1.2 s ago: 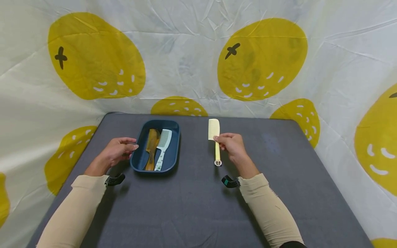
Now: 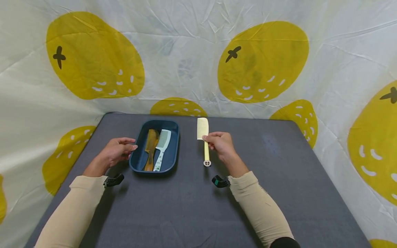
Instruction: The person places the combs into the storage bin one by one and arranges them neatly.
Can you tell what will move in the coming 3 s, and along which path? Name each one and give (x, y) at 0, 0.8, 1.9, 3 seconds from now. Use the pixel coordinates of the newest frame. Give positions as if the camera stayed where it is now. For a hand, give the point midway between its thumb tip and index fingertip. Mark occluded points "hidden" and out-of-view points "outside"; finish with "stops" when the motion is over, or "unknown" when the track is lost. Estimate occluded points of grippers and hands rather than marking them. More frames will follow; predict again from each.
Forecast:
pale yellow comb: (205, 141) (196, 141) (182, 142) hidden
right hand: (208, 138) (199, 137) (185, 139) unknown

